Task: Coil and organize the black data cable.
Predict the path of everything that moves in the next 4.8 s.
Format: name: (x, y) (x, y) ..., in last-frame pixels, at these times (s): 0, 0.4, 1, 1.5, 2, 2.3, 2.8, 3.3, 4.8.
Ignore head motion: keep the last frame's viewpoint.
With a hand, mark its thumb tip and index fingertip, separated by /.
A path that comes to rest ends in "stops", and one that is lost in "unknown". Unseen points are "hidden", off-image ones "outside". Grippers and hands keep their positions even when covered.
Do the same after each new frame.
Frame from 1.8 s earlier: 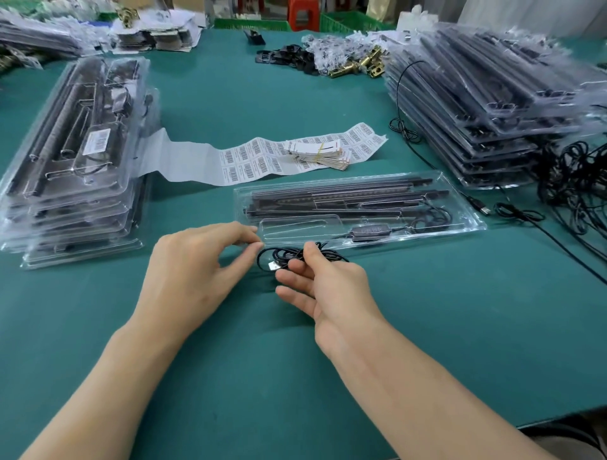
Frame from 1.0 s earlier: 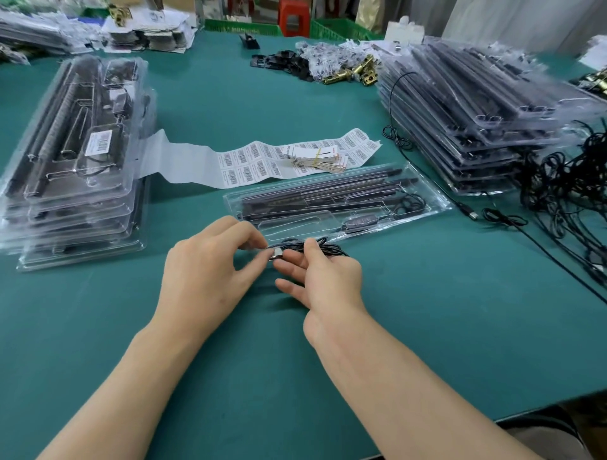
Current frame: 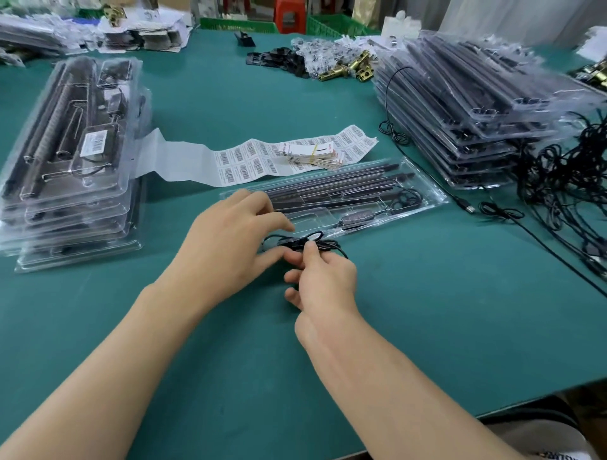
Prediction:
coiled black USB cable: (303, 244) (307, 246) (305, 245) (298, 245) (291, 239) (290, 242) (291, 237) stops
left hand: (285, 249)/(289, 230) (289, 245)/(287, 238) (289, 246)/(288, 241) (291, 249)/(289, 238) (272, 239)/(278, 237) (273, 240)/(279, 238) (273, 248)/(279, 245) (265, 252)/(281, 247) (266, 256)/(283, 249)
right hand: (307, 242)/(289, 255) (317, 260)/(303, 261) (320, 251)/(328, 253) (325, 253)/(321, 237) (332, 233)/(330, 244) (332, 231)/(332, 242) (316, 250)/(309, 238) (320, 267)/(334, 261) (317, 239)/(312, 228)

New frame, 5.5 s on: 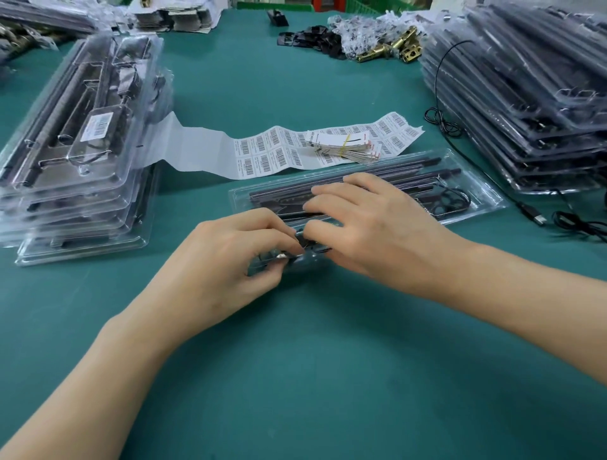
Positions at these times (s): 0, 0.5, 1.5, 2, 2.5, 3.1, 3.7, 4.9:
coiled black USB cable: (303, 247) (291, 246) (291, 245) (292, 245) (296, 243) (304, 241) (332, 240) (334, 232)
clear blister pack with black rods: (360, 199) (366, 200) (367, 197) (366, 199) (367, 198) (367, 199) (366, 196) (373, 195)
left hand: (278, 265)/(297, 256) (254, 270)/(229, 243) (269, 302)/(278, 256) (279, 296)/(272, 263) (285, 263)/(275, 250) (293, 257)/(286, 261) (327, 251)/(330, 243) (325, 244)/(323, 236)
right hand: (335, 228)/(322, 228) (330, 240)/(320, 239) (346, 245)/(325, 240) (331, 249)/(319, 244) (327, 252)/(318, 246) (340, 243)/(322, 238) (355, 247)/(342, 225) (346, 241)/(351, 221)

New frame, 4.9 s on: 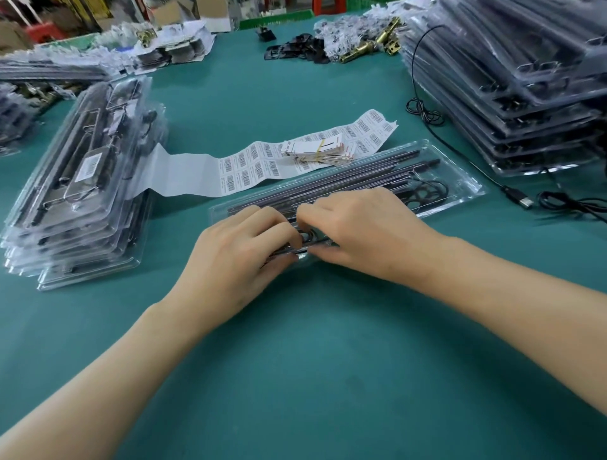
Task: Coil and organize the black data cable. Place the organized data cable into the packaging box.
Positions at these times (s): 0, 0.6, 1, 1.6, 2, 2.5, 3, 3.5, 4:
coiled black USB cable: (305, 237) (304, 240) (309, 236) (307, 236) (304, 237) (279, 245) stops
small white product card: (314, 145) (314, 145) (314, 145) (314, 145) (314, 145) (314, 145) (314, 145) (333, 140) (332, 147)
left hand: (292, 250)/(288, 243) (291, 252)/(297, 249) (287, 256)/(293, 252) (293, 254)/(297, 250) (292, 249)/(296, 253) (311, 150)/(308, 123) (336, 160)/(330, 137) (330, 153)/(329, 139) (332, 165)/(330, 142)
right hand: (311, 245)/(313, 226) (305, 249)/(304, 228) (337, 244)/(337, 240) (298, 292)/(296, 251) (318, 286)/(310, 269) (356, 167)/(351, 163) (349, 136)/(348, 146) (343, 135)/(340, 140) (347, 140)/(357, 149)

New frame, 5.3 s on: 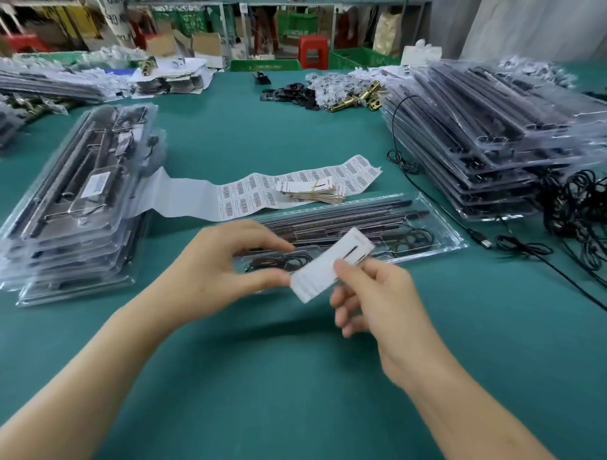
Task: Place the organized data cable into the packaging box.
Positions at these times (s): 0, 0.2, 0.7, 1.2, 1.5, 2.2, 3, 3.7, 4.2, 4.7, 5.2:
clear blister pack with black rods: (340, 237) (340, 237) (329, 239) (332, 239) (329, 240) (325, 238) (326, 238) (327, 241) (328, 239) (331, 238) (335, 237)
small white product card: (331, 265) (298, 316) (263, 304) (262, 286) (269, 278) (271, 273) (273, 269) (277, 270) stops
left hand: (292, 278)/(292, 255) (267, 297)/(268, 265) (259, 277)/(252, 276) (258, 276)/(252, 275) (250, 279)/(245, 278) (257, 293)/(255, 283) (252, 293)/(252, 286) (254, 295)/(253, 289) (251, 294)/(255, 286) (237, 281)/(248, 286) (273, 300)/(263, 291)
right hand: (336, 266)/(330, 283) (315, 306)/(306, 329) (288, 299)/(275, 315) (285, 282)/(274, 297) (294, 273)/(277, 294) (302, 274)/(304, 297) (319, 313)/(312, 280) (319, 320)/(294, 277) (308, 325)/(291, 286) (326, 296)/(319, 279) (319, 273)/(321, 278)

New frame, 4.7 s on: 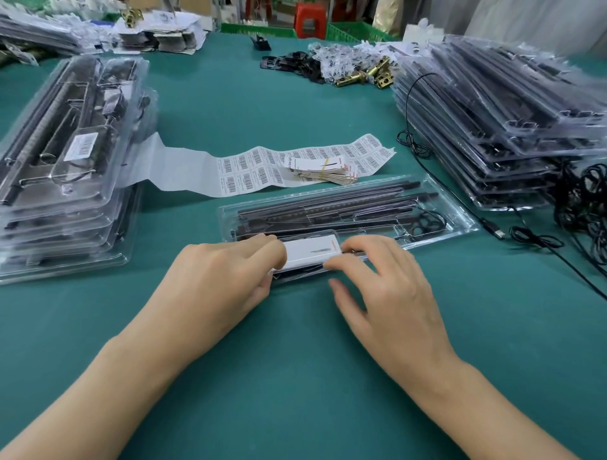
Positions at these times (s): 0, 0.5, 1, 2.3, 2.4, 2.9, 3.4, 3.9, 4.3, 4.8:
clear blister pack with black rods: (345, 221) (352, 219) (355, 217) (354, 222) (354, 222) (354, 223) (358, 216) (364, 235) (358, 237) (357, 240)
small white product card: (305, 252) (302, 255) (305, 252) (295, 257) (296, 258) (280, 259) (279, 241) (385, 251) (377, 250) (375, 258)
left hand: (248, 264)/(261, 270) (289, 285)/(278, 275) (288, 258)/(281, 265) (253, 295)/(265, 282) (254, 294)/(266, 281) (234, 277)/(256, 272) (247, 253)/(243, 250) (286, 284)/(285, 282) (277, 271)/(283, 269) (283, 279)/(285, 284)
right hand: (343, 282)/(336, 264) (336, 258)/(337, 263) (340, 241)/(331, 248) (344, 277)/(323, 259) (341, 283)/(323, 263) (292, 287)/(296, 264) (305, 242)/(301, 238) (303, 282)/(312, 286) (310, 285)/(318, 282) (315, 289)/(320, 291)

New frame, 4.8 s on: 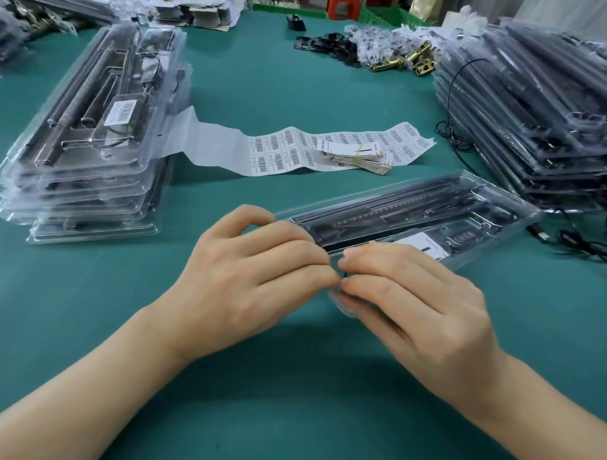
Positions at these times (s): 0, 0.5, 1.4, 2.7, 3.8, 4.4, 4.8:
coiled black USB cable: hidden hidden (334, 271) (312, 226) (317, 248) (308, 256) (303, 257)
clear blister pack with black rods: (400, 228) (396, 218) (379, 223) (391, 270) (397, 281) (385, 291) (377, 289)
small white product card: (419, 248) (413, 228) (359, 250) (319, 224) (316, 244) (311, 255) (305, 255)
left hand: (318, 262)/(319, 267) (317, 254)/(311, 258) (292, 255)/(293, 263) (311, 198)/(312, 197) (379, 184)/(286, 201) (351, 262)/(295, 238) (347, 233)/(284, 232)
right hand: (350, 275)/(355, 277) (346, 258)/(348, 267) (422, 246)/(428, 217) (396, 212)/(393, 198) (393, 219)/(392, 203) (384, 225)/(381, 212) (383, 223)/(380, 211)

